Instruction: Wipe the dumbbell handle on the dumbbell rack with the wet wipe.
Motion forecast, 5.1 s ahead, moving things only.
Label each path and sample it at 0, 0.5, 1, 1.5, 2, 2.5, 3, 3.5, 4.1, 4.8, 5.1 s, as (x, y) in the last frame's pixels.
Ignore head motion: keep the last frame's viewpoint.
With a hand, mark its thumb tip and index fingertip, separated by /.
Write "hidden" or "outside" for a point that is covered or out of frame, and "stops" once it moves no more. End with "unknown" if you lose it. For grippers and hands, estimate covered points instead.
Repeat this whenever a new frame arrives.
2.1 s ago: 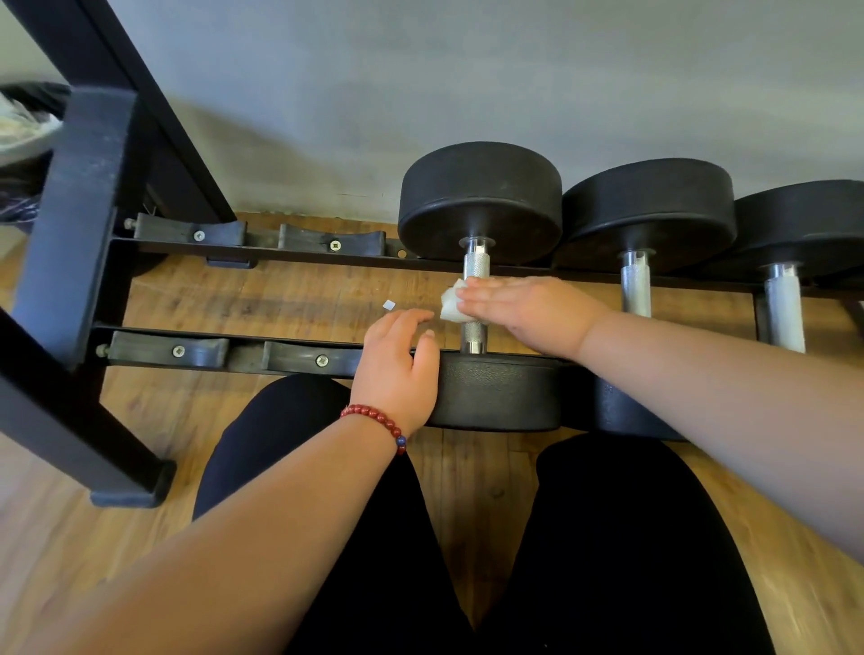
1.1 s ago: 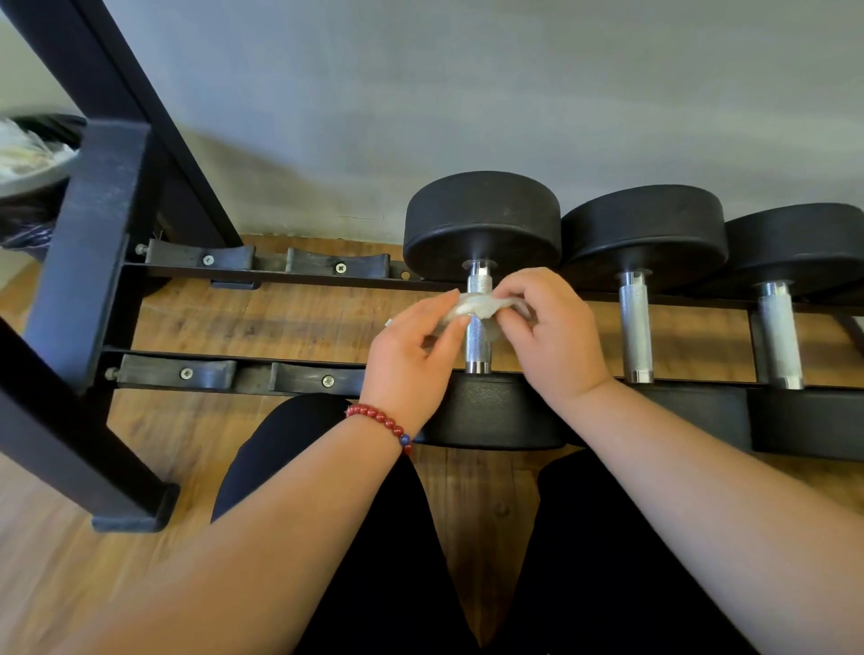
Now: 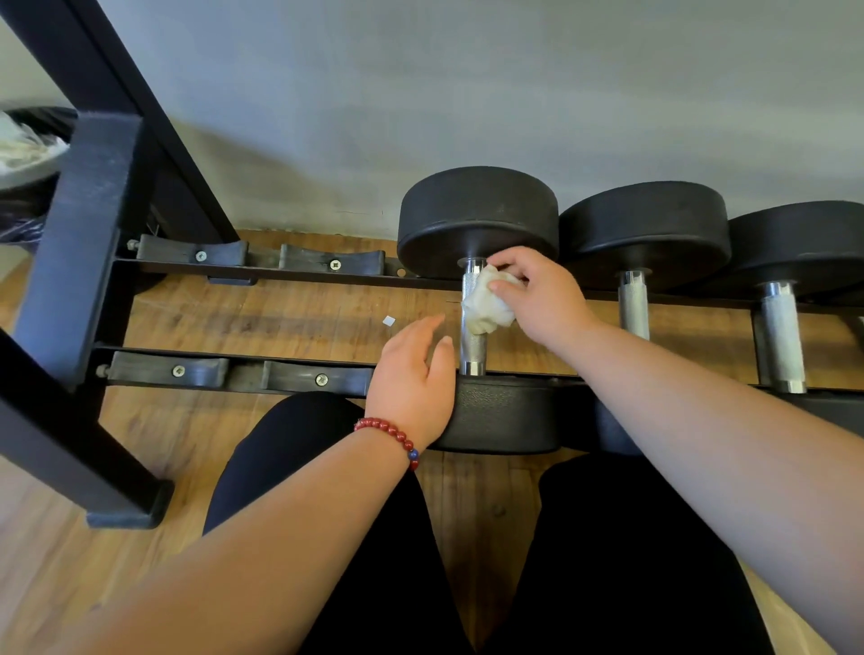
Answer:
white wet wipe: (489, 300) (477, 312) (462, 287) (449, 298) (448, 305) (456, 282) (452, 335) (450, 320) (467, 321) (493, 312) (495, 311)
left hand: (442, 331)/(439, 307) (436, 336)/(432, 311) (431, 338)/(431, 315) (430, 338)/(431, 316) (431, 339)/(431, 317) (428, 349)/(433, 330) (420, 349)/(432, 332) (422, 350)/(437, 335) (421, 351)/(434, 334) (443, 333)/(452, 318) (442, 334)/(453, 320)
right hand: (493, 278)/(485, 259) (488, 313)/(473, 289) (505, 322)/(465, 291) (487, 317)/(453, 298) (485, 328)/(454, 313) (488, 306)/(458, 287) (483, 354)/(451, 350) (482, 339)/(452, 338) (481, 343)/(463, 319) (481, 296)/(482, 290) (480, 299)/(484, 295)

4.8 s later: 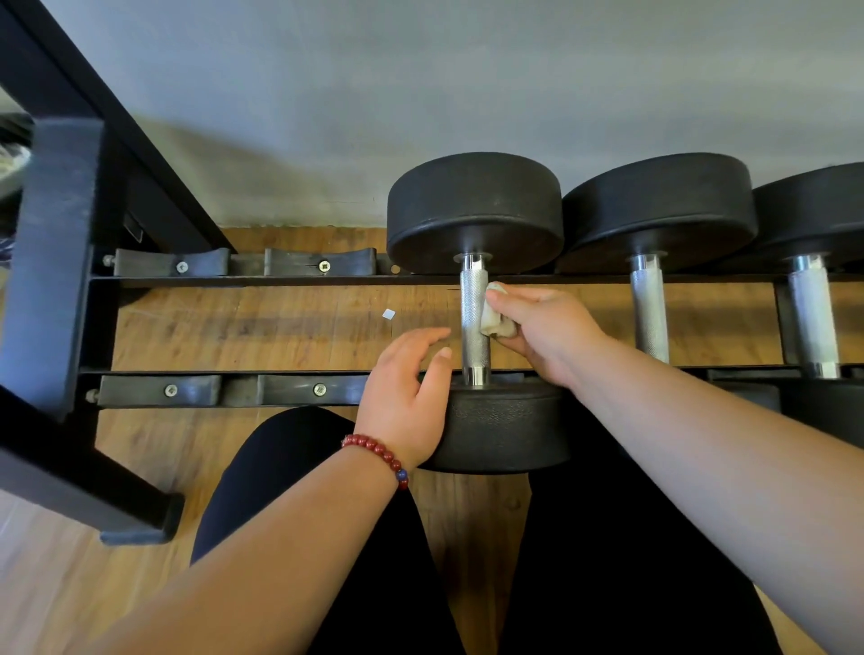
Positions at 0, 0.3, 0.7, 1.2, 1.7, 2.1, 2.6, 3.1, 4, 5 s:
white wet wipe: (495, 312) (498, 310) (496, 319) (500, 285) (494, 312) (502, 337) (504, 330) (500, 354) (503, 362) (511, 362)
right hand: (481, 296)/(481, 288) (480, 298)/(484, 294) (480, 306)/(486, 301) (487, 272)/(492, 265) (481, 306)/(484, 299) (484, 327)/(486, 320) (489, 324)/(494, 315) (491, 354)/(483, 341) (495, 363)/(485, 352) (501, 362)/(491, 348)

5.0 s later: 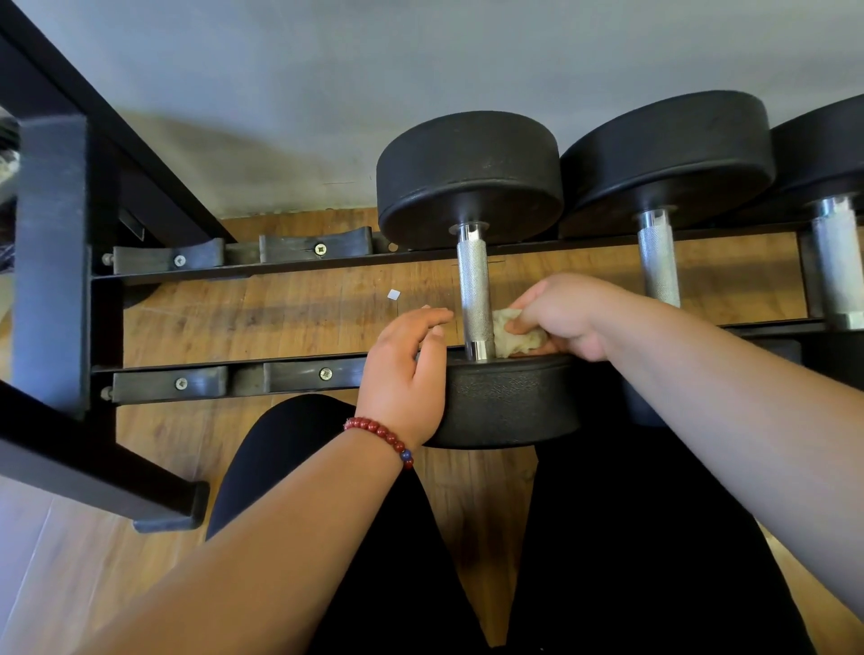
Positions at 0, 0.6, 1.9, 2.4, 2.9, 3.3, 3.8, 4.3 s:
white wet wipe: (514, 334) (519, 312) (453, 271) (455, 282) (446, 297) (446, 298) (447, 277) (445, 330)
left hand: (428, 323)/(451, 309) (435, 321)/(448, 299) (453, 237)/(461, 232) (458, 253)/(470, 258) (453, 268)/(465, 274) (450, 267)/(462, 274) (444, 248)/(455, 254) (454, 302)/(465, 317)
right hand: (504, 334)/(493, 321) (518, 308)/(507, 297) (504, 307)/(491, 301) stops

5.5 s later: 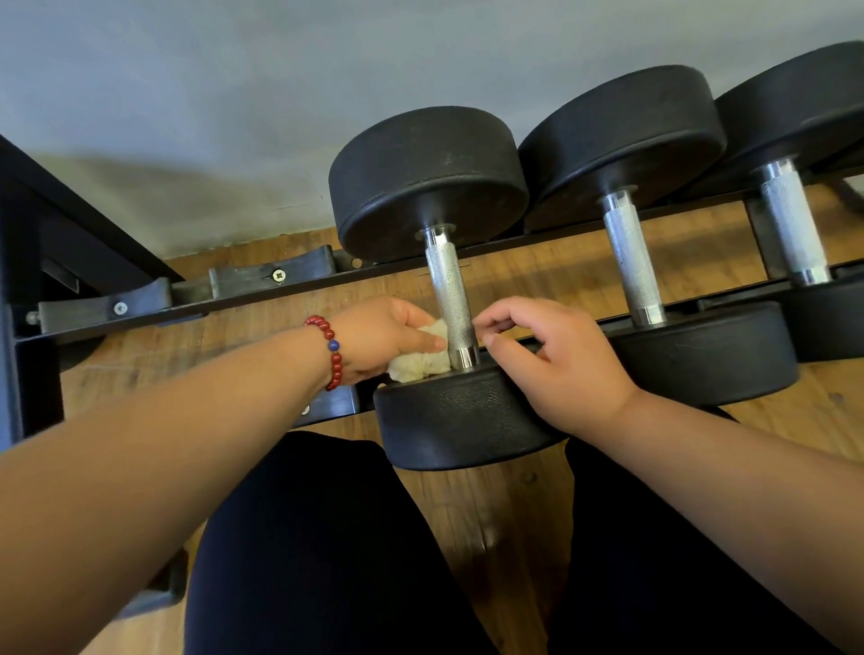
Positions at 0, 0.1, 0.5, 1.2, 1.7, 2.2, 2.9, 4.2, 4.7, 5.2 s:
white wet wipe: (423, 355) (425, 354) (426, 356) (427, 351) (431, 336) (424, 357) (429, 349) (428, 300) (427, 283) (427, 285)
left hand: (443, 343)/(450, 343) (443, 344)/(451, 339) (442, 351)/(451, 345) (439, 341)/(454, 321) (429, 325)/(447, 310) (451, 350)/(462, 341) (461, 327)/(466, 325) (448, 272)/(460, 276) (451, 246)/(457, 248) (426, 243)/(448, 251)

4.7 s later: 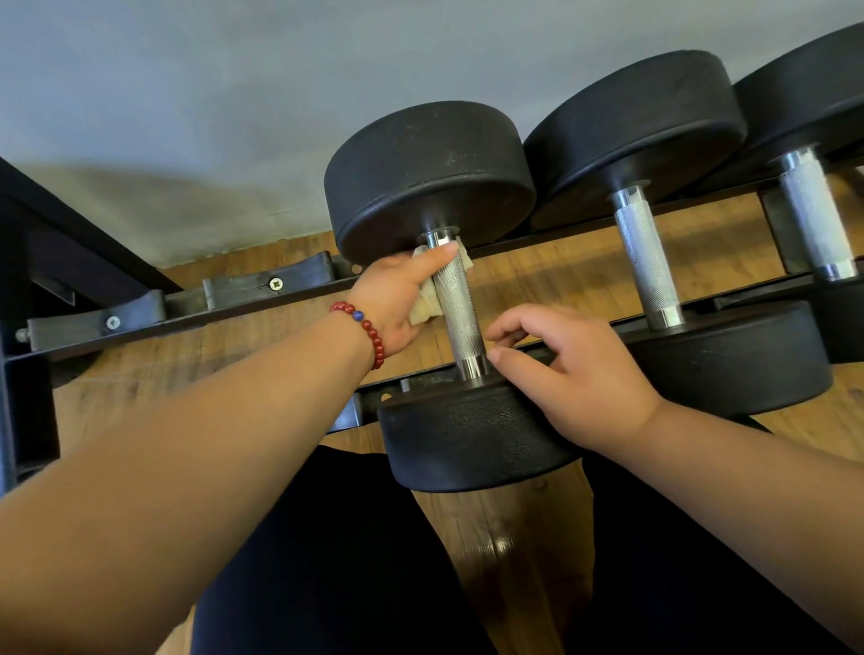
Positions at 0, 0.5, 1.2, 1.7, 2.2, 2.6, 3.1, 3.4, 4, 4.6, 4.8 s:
white wet wipe: (431, 289) (430, 291) (423, 293) (427, 286) (430, 363) (424, 369) (426, 362) (423, 338) (421, 335) hidden hidden
left hand: (455, 249)/(461, 252) (428, 247)/(452, 255) (420, 260)/(440, 267) (421, 248)/(445, 256) (442, 332)/(460, 346) (435, 350)/(443, 371) (425, 345)/(437, 362) (429, 340)/(444, 330) (369, 393)/(403, 324) (179, 256)/(339, 55) unknown
right hand: (489, 348)/(478, 340) (488, 343)/(480, 341) (490, 345)/(480, 340) (492, 347)/(480, 340) (493, 346)/(480, 343) (496, 346)/(480, 342) (493, 346)/(480, 345) (495, 347)/(480, 342) (499, 345)/(496, 330) (555, 181)/(530, 113) unknown

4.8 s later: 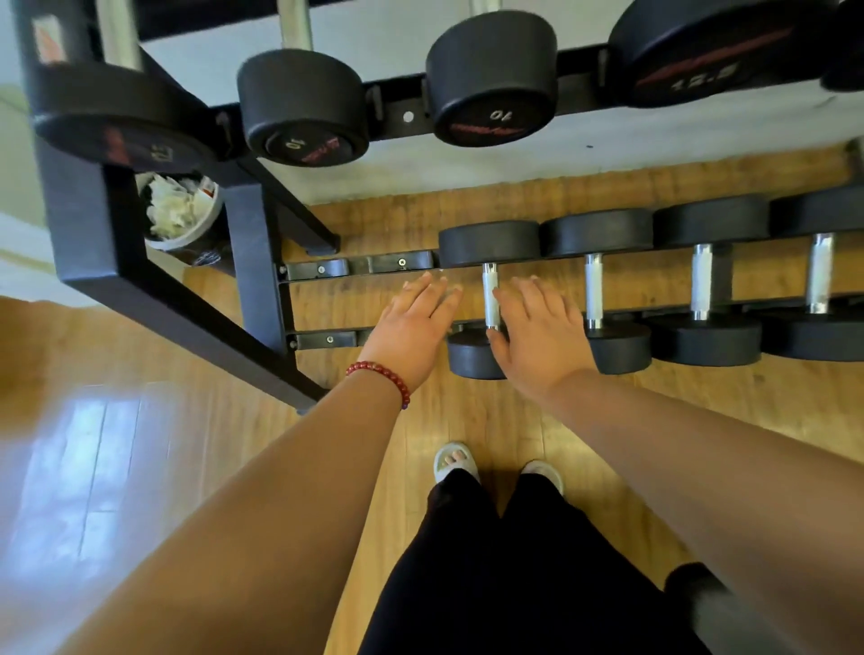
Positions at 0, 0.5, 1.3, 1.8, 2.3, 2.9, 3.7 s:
left hand: (418, 326)/(454, 273) (348, 360)/(381, 281) outside outside outside outside outside
right hand: (493, 327)/(499, 291) (438, 346)/(438, 284) outside outside outside outside outside

